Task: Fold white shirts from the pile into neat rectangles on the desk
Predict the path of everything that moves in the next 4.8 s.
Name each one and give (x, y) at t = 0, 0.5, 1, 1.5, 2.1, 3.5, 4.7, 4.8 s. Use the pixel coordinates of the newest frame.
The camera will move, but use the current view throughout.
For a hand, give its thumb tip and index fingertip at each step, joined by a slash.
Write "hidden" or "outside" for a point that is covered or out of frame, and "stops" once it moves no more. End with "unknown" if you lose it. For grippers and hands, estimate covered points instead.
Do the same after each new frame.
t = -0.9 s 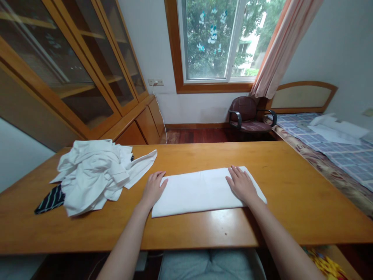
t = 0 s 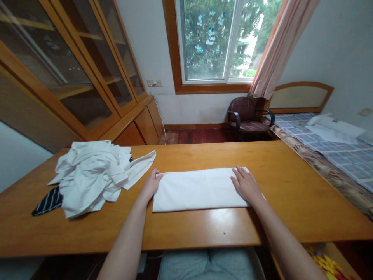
left hand: (161, 175)/(159, 176) (159, 172)/(158, 168) (191, 180)/(191, 171) (181, 178)/(180, 168) (170, 174)/(169, 166) (195, 171)/(194, 171) (177, 170)/(176, 165) (174, 171)/(173, 164)
right hand: (233, 178)/(234, 170) (246, 177)/(245, 170) (211, 180)/(210, 171) (229, 178)/(231, 169) (240, 177)/(239, 170) (208, 171)/(208, 169) (234, 170)/(235, 164) (236, 170)/(238, 164)

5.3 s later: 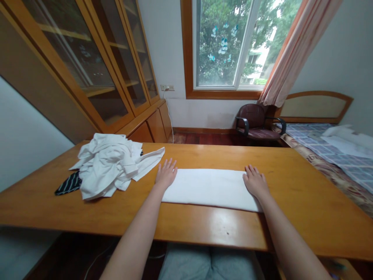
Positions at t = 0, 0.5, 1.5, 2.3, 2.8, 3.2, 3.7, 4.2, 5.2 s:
white shirt: (210, 187) (210, 187) (209, 188) (215, 182) (208, 194) (206, 194) (205, 194) (205, 194) (204, 189)
right hand: (246, 174)/(247, 167) (246, 174)/(247, 168) (248, 173)/(250, 168) (251, 188)/(246, 181) (225, 189)/(224, 181) (217, 181)/(219, 171) (219, 181)/(218, 174) (226, 193)/(218, 188) (221, 194)/(211, 187)

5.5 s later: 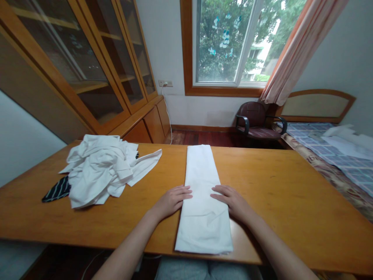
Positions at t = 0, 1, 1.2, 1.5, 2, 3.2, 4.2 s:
white shirt: (203, 194) (202, 180) stops
left hand: (185, 200)/(193, 198) (193, 192)/(193, 193) (191, 182)/(192, 183) (188, 182)/(191, 181) (185, 184)/(182, 170) (179, 189)/(190, 183) (182, 199)/(189, 183)
right hand: (218, 202)/(210, 196) (216, 193)/(213, 195) (216, 183)/(215, 179) (212, 191)/(217, 176) (218, 186)/(221, 175) (220, 197)/(212, 186) (220, 193)/(213, 188)

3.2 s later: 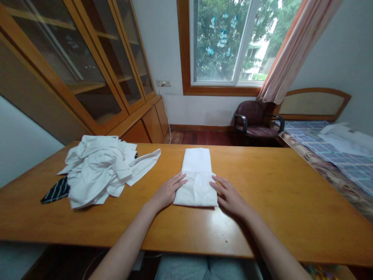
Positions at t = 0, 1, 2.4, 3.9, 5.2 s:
left hand: (178, 188)/(188, 182) (181, 198)/(188, 182) (185, 170)/(185, 169) (200, 179)/(205, 170) (184, 183)/(192, 173)
right hand: (219, 195)/(210, 184) (218, 191)/(211, 186) (215, 176)/(216, 181) (206, 171)/(204, 164) (225, 196)/(218, 180)

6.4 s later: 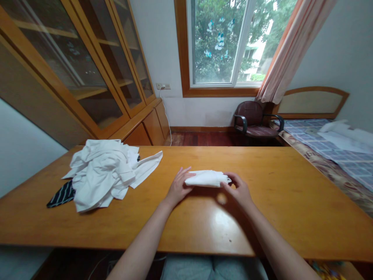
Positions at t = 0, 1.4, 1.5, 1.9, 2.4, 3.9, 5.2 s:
white shirt: (207, 179) (204, 183) (205, 183) (204, 184) (203, 184) (277, 171) (277, 179)
left hand: (193, 185)/(195, 177) (198, 185)/(198, 172) (197, 184)/(197, 172) (192, 183)/(191, 171) (180, 179)/(182, 172) (177, 178)/(179, 177) (178, 180)/(182, 179)
right hand: (223, 183)/(224, 176) (208, 187)/(208, 174) (208, 188)/(210, 174) (216, 189)/(218, 176) (204, 183)/(204, 171) (261, 178)/(259, 169) (255, 177)/(259, 177)

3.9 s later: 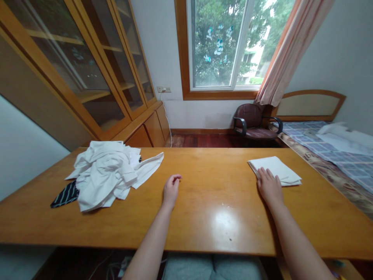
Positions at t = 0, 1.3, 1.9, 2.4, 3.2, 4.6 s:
crumpled white shirt: (107, 173) (107, 173) (107, 173) (107, 173) (107, 172) (185, 184)
left hand: (178, 179)/(180, 178) (179, 180)/(183, 180) (180, 180)/(183, 180) (181, 180)/(184, 179) (123, 160)/(107, 155) (210, 187)/(210, 186)
right hand: (261, 179)/(259, 170) (255, 178)/(258, 177) (255, 179)/(257, 177) (235, 185)/(231, 181) (235, 184)/(231, 180) (209, 201)/(208, 200)

